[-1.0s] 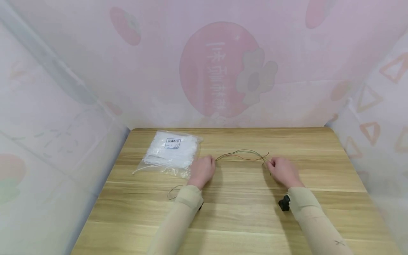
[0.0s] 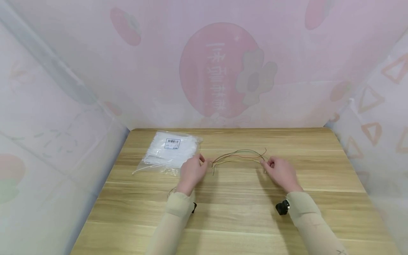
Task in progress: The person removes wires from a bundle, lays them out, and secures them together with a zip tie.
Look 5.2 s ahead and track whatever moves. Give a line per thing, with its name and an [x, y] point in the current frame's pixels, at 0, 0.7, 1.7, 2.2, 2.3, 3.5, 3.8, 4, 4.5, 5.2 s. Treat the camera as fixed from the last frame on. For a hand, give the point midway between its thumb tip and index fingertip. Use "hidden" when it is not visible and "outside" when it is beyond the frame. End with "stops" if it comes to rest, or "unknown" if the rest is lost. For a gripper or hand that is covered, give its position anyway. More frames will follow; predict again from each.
thin black wire: [170, 193] hidden [175, 192] hidden hidden hidden hidden [224, 173] [229, 183] [228, 170]
left hand: [202, 161] [172, 177] [167, 188] [170, 184] [172, 183] [208, 168] [216, 170] [220, 171] [222, 174] [217, 167]
right hand: [258, 164] [256, 168] [253, 168] [253, 170] [252, 170] [235, 170] [226, 167] [223, 168] [222, 172] [229, 169]

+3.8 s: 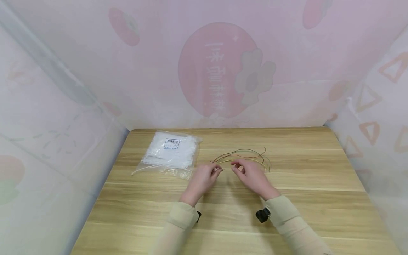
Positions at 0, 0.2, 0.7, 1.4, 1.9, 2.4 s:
thin black wire: hidden [224, 172] [229, 183] [227, 169] [230, 162] [230, 158]
left hand: [216, 169] [220, 170] [222, 173] [217, 167] [213, 168] [204, 163]
right hand: [226, 166] [222, 168] [222, 171] [229, 168] [236, 172] [245, 174]

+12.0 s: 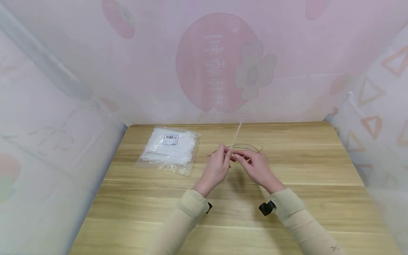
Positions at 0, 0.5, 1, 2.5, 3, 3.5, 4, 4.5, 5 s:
bundle of thin colored wires: [238, 148] [238, 148] [238, 148] [237, 155] [241, 158] [242, 156] [243, 157] [239, 158] [239, 155]
white zip tie: hidden [245, 145] [246, 144] [241, 168] [242, 167] [241, 167] [241, 167] [237, 165] [239, 157]

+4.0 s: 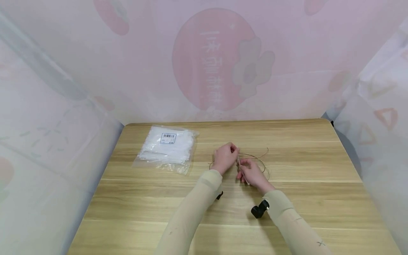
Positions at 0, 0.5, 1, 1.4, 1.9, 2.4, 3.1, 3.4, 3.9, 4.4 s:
bundle of thin colored wires: [241, 155] [238, 156] [237, 154] [239, 156] [241, 157] [241, 156] [241, 157] [245, 159] [240, 163] [241, 161]
white zip tie: [240, 165] [236, 163] [238, 156] [245, 153] stops
right hand: [234, 163] [235, 165] [236, 154] [239, 157] [237, 158] [237, 158] [237, 159] [237, 159] [236, 153] [236, 157]

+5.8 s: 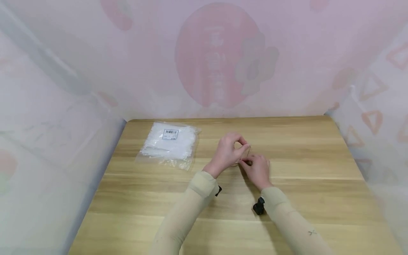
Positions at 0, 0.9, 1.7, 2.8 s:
bundle of thin colored wires: [241, 163] [239, 159] [241, 155] [239, 148]
white zip tie: [246, 154] [247, 153] [251, 146] [251, 153]
left hand: [242, 146] [231, 161] [233, 156] [222, 156]
right hand: [234, 161] [232, 158] [237, 152] [238, 154]

